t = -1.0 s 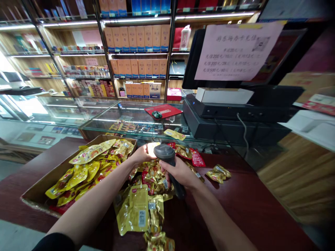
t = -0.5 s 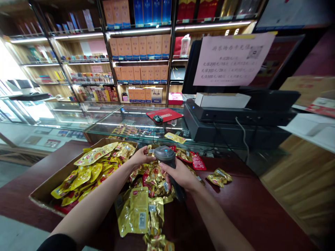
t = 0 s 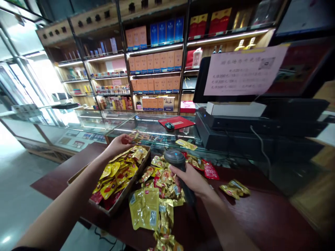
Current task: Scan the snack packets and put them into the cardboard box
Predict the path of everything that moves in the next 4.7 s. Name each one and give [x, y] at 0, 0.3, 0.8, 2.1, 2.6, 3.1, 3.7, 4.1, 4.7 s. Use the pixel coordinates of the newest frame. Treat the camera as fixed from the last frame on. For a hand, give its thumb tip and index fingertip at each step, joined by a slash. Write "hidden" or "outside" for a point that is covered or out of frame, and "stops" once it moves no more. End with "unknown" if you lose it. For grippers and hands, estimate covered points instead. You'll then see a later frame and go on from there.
gray handheld barcode scanner: [177, 165] [178, 164] [192, 158] [191, 157] [187, 159] [187, 159] [186, 159] [182, 161] [183, 162]
small gold snack packet: [133, 138] [116, 157] hidden hidden hidden hidden hidden hidden hidden
left hand: [136, 146]/[132, 141] [126, 145]/[122, 142] [165, 155]/[163, 154] [166, 158]/[164, 156] [167, 158]/[165, 157] [162, 149]/[164, 149] [167, 155]/[166, 156] [169, 158]/[170, 159] [171, 160]/[170, 163]
right hand: [168, 166]/[173, 172] [169, 166]/[174, 171] [183, 158]/[186, 166] [182, 158]/[185, 166] [178, 160]/[182, 167] [178, 160]/[182, 167] [178, 162]/[181, 168] [174, 163]/[178, 171] [174, 164]/[179, 171]

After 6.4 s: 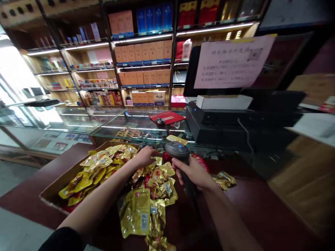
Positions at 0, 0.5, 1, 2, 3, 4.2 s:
gray handheld barcode scanner: [180, 157] [180, 156] [177, 158] [175, 159] [174, 159] [168, 165]
flat yellow snack packet: hidden [158, 161] [155, 154] [155, 150] [155, 152] [88, 189]
left hand: [154, 160]/[160, 156] [152, 166]/[158, 161] [152, 161]/[153, 158] [157, 153]/[156, 152] [157, 155]/[157, 154] [89, 152]/[92, 148]
right hand: [171, 159]/[174, 167] [171, 158]/[175, 165] [168, 160]/[172, 165] [166, 162]/[171, 169] [166, 161]/[172, 168] [158, 168]/[163, 176]

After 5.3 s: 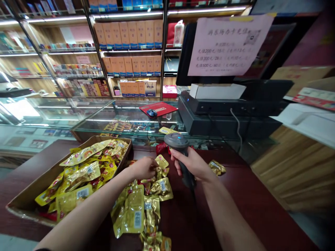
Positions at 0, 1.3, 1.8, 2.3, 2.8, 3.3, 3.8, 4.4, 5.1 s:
gray handheld barcode scanner: [179, 149] [161, 159] [160, 160] [162, 159] [166, 157] [163, 162] [172, 155] [174, 151] [169, 153]
crinkled gold snack packet: [159, 169] [144, 142] [144, 143] [145, 144] [139, 134] [70, 172] hidden hidden hidden
left hand: [155, 173]/[160, 169] [146, 146]/[142, 144] [146, 147]/[142, 144] [146, 146]/[143, 144] [140, 136]/[136, 135] [70, 143]/[72, 139] [150, 154]/[147, 151] [158, 158]/[156, 155] [153, 171]/[149, 167]
right hand: [170, 150]/[174, 158] [151, 162]/[158, 165] [151, 163]/[158, 167] [152, 162]/[157, 164] [156, 161]/[162, 166] [151, 168]/[158, 172] [162, 160]/[166, 166] [164, 154]/[168, 161] [160, 157]/[165, 164]

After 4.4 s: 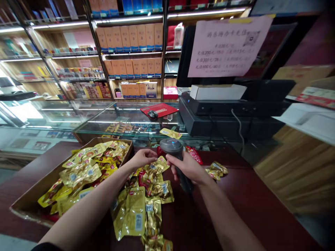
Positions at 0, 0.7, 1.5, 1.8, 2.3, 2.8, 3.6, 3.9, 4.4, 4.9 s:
gray handheld barcode scanner: [174, 153] [169, 155] [163, 160] [163, 160] [164, 159] [166, 161] [178, 154] [187, 148] [178, 150] [167, 157]
small gold foil snack packet: [153, 167] [152, 164] [150, 149] [150, 149] [150, 150] [104, 144] hidden hidden hidden hidden
flat yellow snack packet with red logo: [162, 164] [162, 164] [162, 164] [162, 164] [162, 164] [162, 164] [162, 164] [162, 164] [161, 165] [149, 147]
left hand: [159, 159]/[156, 157] [154, 173]/[150, 169] [156, 157]/[153, 153] [155, 158]/[153, 152] [155, 156]/[152, 154] [108, 152]/[107, 149] [134, 157]/[133, 151] [162, 159]/[161, 155] [159, 169]/[158, 166] [151, 146]/[149, 143]
right hand: [165, 155]/[169, 163] [161, 158]/[166, 165] [154, 163]/[160, 167] [154, 163]/[160, 167] [154, 163]/[160, 167] [154, 167]/[160, 173] [169, 159]/[167, 161] [178, 151]/[175, 156] [170, 153]/[170, 157] [158, 159]/[162, 165]

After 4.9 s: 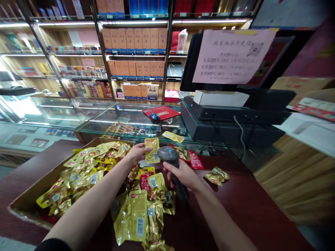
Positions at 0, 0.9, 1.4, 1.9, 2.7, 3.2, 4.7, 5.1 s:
gray handheld barcode scanner: [171, 161] [161, 168] [161, 167] [166, 164] [159, 172] [188, 158] [167, 165] [160, 169]
flat yellow snack packet with red logo: [152, 150] [152, 148] [152, 148] [137, 142] hidden hidden hidden hidden
yellow snack packet: [147, 172] [147, 172] [147, 172] [147, 172] [147, 172] [147, 172] [145, 164] [145, 157]
left hand: [155, 148]/[152, 145] [153, 146]/[151, 144] [152, 146]/[151, 144] [138, 139]/[135, 137] [62, 160]/[64, 157] [164, 153]/[162, 150] [145, 169]/[149, 152] [146, 166]/[142, 160]
right hand: [162, 162]/[166, 169] [156, 178]/[160, 173] [155, 177]/[160, 173] [158, 174]/[163, 173] [150, 186]/[158, 185] [179, 164]/[181, 168] [158, 172]/[165, 170] [151, 176]/[158, 175]

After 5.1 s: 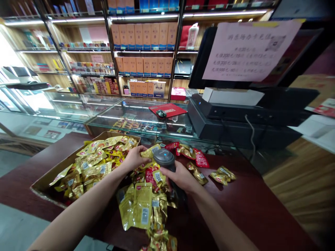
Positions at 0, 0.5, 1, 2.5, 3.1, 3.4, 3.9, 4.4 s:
gray handheld barcode scanner: [166, 163] [166, 164] [166, 163] [213, 154] [216, 152] [187, 152] [176, 157] [172, 159]
small gold and red snack packet: [186, 151] [186, 151] [186, 151] [188, 151] [179, 155] [162, 143] stops
left hand: [152, 160]/[148, 154] [152, 160]/[150, 153] [151, 159]/[150, 152] [184, 154]/[185, 150] [176, 157]/[176, 151] [162, 151]/[159, 145] [168, 155]/[165, 151] [165, 156]/[163, 152]
right hand: [158, 169]/[164, 169] [156, 168]/[162, 170] [157, 168]/[162, 168] [202, 153]/[203, 161] [205, 152]/[205, 161] [177, 155]/[180, 162] [168, 160]/[172, 164] [164, 163]/[167, 165]

